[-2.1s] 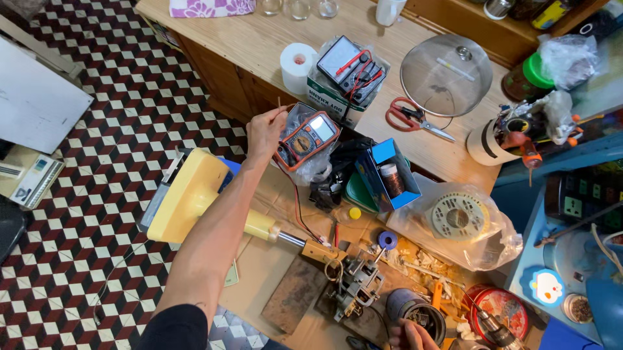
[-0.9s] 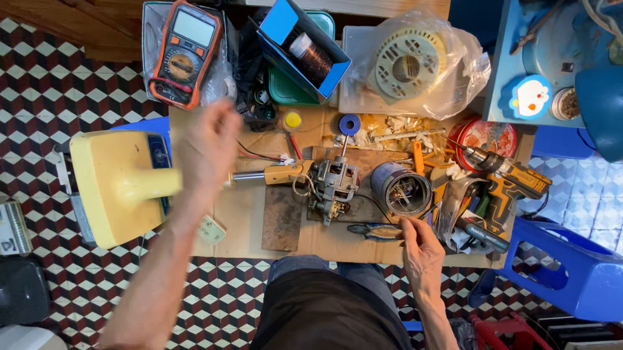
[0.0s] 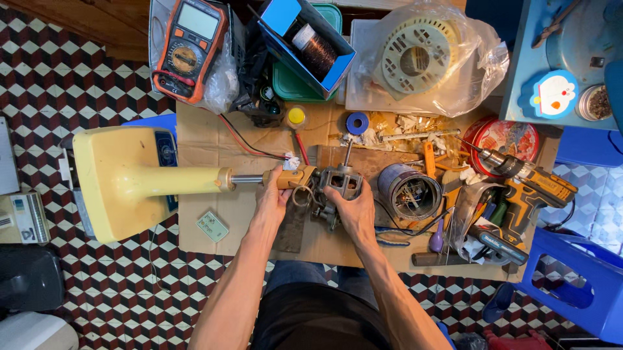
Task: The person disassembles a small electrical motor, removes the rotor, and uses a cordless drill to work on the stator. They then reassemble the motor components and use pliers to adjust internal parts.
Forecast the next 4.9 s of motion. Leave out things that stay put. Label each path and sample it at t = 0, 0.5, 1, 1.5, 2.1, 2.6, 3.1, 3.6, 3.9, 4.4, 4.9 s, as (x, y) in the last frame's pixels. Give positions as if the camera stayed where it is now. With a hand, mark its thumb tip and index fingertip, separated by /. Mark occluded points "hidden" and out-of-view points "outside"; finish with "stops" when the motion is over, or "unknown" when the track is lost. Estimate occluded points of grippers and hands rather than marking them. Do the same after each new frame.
grey metal fan motor: (338, 191) (350, 195) (353, 200) (354, 207) (336, 202) (334, 201) (341, 194) (355, 190) (351, 191) (345, 187) (345, 182)
yellow fan stand: (142, 182) (149, 173) (144, 177) (138, 178) (139, 184) (139, 186) (139, 192) (141, 187) (140, 190) (132, 207) (132, 207)
open tin can of small parts: (410, 193) (410, 193) (410, 193) (410, 193) (416, 192) (359, 179) (363, 191) (365, 191) stops
yellow and black cordless drill: (531, 185) (531, 185) (531, 185) (531, 185) (531, 185) (531, 185) (531, 185) (531, 185) (531, 185) (531, 185) (545, 185)
left hand: (279, 167)/(278, 166) (280, 169)/(283, 168) (279, 169)/(281, 167) (296, 181)/(327, 180) (285, 190)/(306, 192) (285, 187)/(311, 191) (301, 190)/(313, 193) (312, 181)/(327, 182) (312, 182)/(328, 189) (290, 204)/(316, 204) (261, 296)/(262, 285)
right hand: (327, 188)/(352, 176) (333, 201)/(367, 179) (342, 202)/(361, 193) (347, 197)/(362, 199) (454, 199)/(468, 189) (371, 192)/(364, 187) (387, 205)/(379, 187) (393, 204)/(392, 185) (378, 197)/(382, 180) (458, 257)/(460, 234) (512, 210)/(540, 209)

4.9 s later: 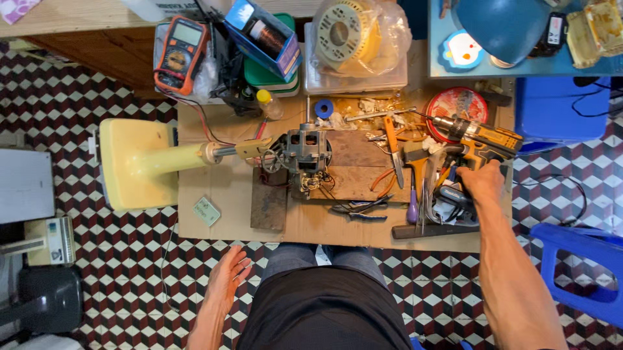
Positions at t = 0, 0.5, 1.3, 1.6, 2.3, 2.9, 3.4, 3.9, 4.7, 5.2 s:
grey metal fan motor: (306, 152) (306, 152) (296, 159) (294, 159) (290, 164) stops
yellow and black cordless drill: (484, 142) (496, 222) (276, 288) (287, 286) (294, 261) (295, 261) (296, 261) (294, 254) (296, 254) (299, 256)
left hand: (233, 249)/(239, 249) (249, 142)/(251, 131) (289, 139)/(288, 120) (298, 136)/(284, 126) (299, 141)/(286, 130) stops
right hand: (461, 169)/(487, 167) (456, 246)/(459, 228) (272, 284)/(280, 264) (278, 278)/(286, 263) (280, 253)/(285, 243) (281, 253)/(287, 243) (283, 254)/(287, 243) (290, 250)/(287, 238) (294, 250)/(290, 238) (297, 253)/(292, 239)

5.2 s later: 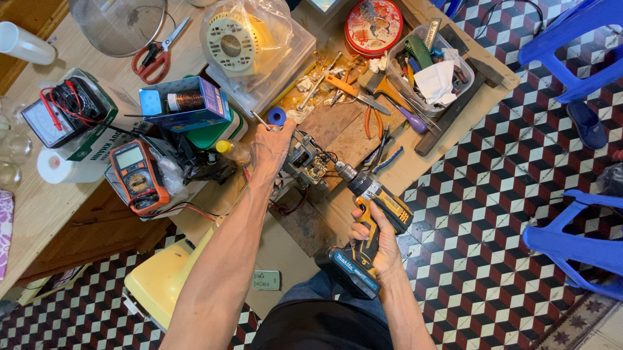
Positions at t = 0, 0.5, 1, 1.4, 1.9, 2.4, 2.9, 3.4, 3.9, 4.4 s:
yellow and black cordless drill: (380, 206) (380, 208) (385, 208) (406, 215) (477, 285) (500, 346) (405, 301) (370, 277) (352, 265) (338, 250)
left hand: (293, 121)/(273, 130) (293, 121)/(274, 130) (284, 114)/(272, 123) (281, 179)/(284, 171) (353, 248)/(347, 235) (371, 215)/(367, 214) (279, 226)/(282, 223) (279, 193)/(278, 190) (264, 209)/(268, 200) (250, 165)/(246, 153)
right hand: (375, 206)/(361, 202) (376, 208)/(361, 203) (378, 210)/(366, 204) (397, 219)/(380, 206) (475, 289)/(459, 268) (490, 349)/(473, 325) (394, 309)/(380, 293) (356, 284)/(349, 268) (341, 272)/(335, 259) (327, 255)/(320, 239)

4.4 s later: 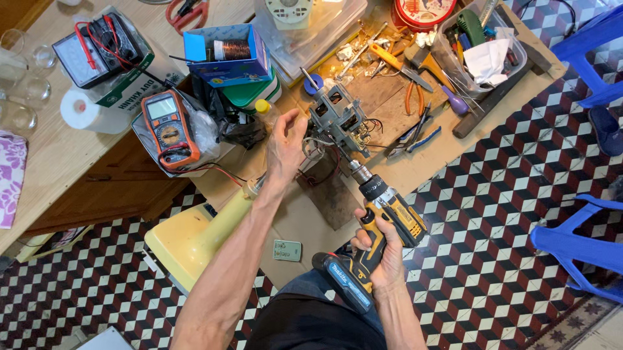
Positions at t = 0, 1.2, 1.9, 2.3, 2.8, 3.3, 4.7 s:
yellow and black cordless drill: (389, 216) (390, 211) (391, 212) (384, 213) (378, 210) (385, 210) (389, 212)
left hand: (306, 120)/(298, 109) (322, 114)/(313, 101) (321, 113)/(313, 100) (321, 114)/(317, 100) (319, 114)/(309, 101) (320, 114)/(308, 101) (327, 131)/(325, 137)

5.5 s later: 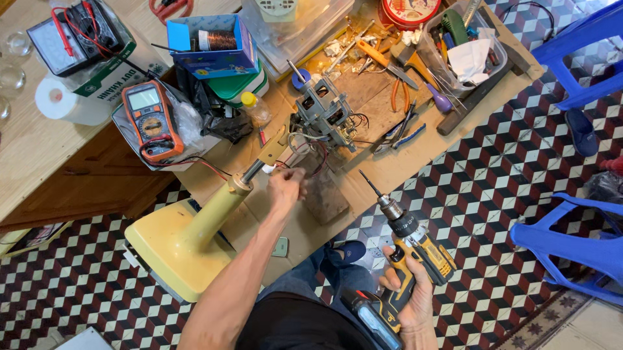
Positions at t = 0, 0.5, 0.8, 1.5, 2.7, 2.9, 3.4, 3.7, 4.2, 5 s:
grey metal fan motor: (324, 111) (324, 111) (324, 111) (319, 94) (318, 126) (312, 125) (321, 100) (314, 100) (320, 81) (320, 81)
yellow fan stand: (197, 237) (197, 237) (197, 237) (197, 237) (197, 230) (198, 229) (178, 219) (172, 224) (190, 228) (190, 228)
yellow and black cordless drill: (420, 253) (420, 261) (439, 243) (471, 158) (477, 100) (468, 114) (465, 139) (481, 141) (466, 135) (497, 47)
left hand: (302, 170)/(304, 173) (297, 180)/(299, 179) (299, 134)/(281, 121) (356, 89)/(290, 69) (330, 127)/(316, 109) (328, 113)/(316, 113) (328, 73)/(326, 93) (322, 65)/(325, 77) (297, 141)/(300, 144) (337, 109)/(333, 103)
right hand: (408, 259)/(397, 239) (410, 271)/(398, 250) (428, 249)/(416, 228) (453, 167)/(428, 159) (462, 114)/(447, 107) (453, 128)/(437, 124) (444, 152)/(432, 144) (444, 160)/(438, 157) (438, 170)/(440, 156) (486, 91)/(483, 85)

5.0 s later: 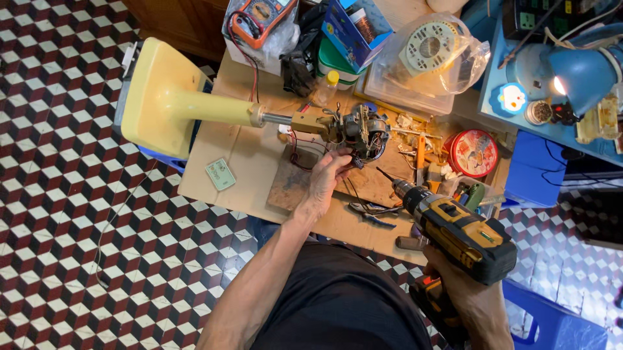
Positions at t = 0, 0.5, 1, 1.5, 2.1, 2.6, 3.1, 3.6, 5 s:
grey metal fan motor: (364, 132) (364, 132) (364, 132) (364, 132) (349, 132) (352, 131) (352, 134) (353, 134) (354, 145)
yellow and black cordless drill: (459, 235) (473, 216) (467, 225) (382, 231) (304, 197) (304, 193) (304, 189) (302, 181) (316, 222)
left hand: (348, 157)/(351, 152) (382, 165)/(381, 159) (356, 164)/(356, 160) (329, 150)/(337, 96) (332, 155)/(346, 103) (332, 157)/(350, 98) (330, 157)/(351, 101) (333, 157)/(350, 102) (359, 161)/(366, 125)
right hand: (428, 249)/(431, 245) (442, 233)/(445, 223) (439, 242)/(440, 231) (354, 243)/(358, 242) (279, 209)/(329, 183) (283, 205)/(335, 182) (286, 198)/(336, 179) (284, 189)/(337, 168) (294, 217)/(297, 218)

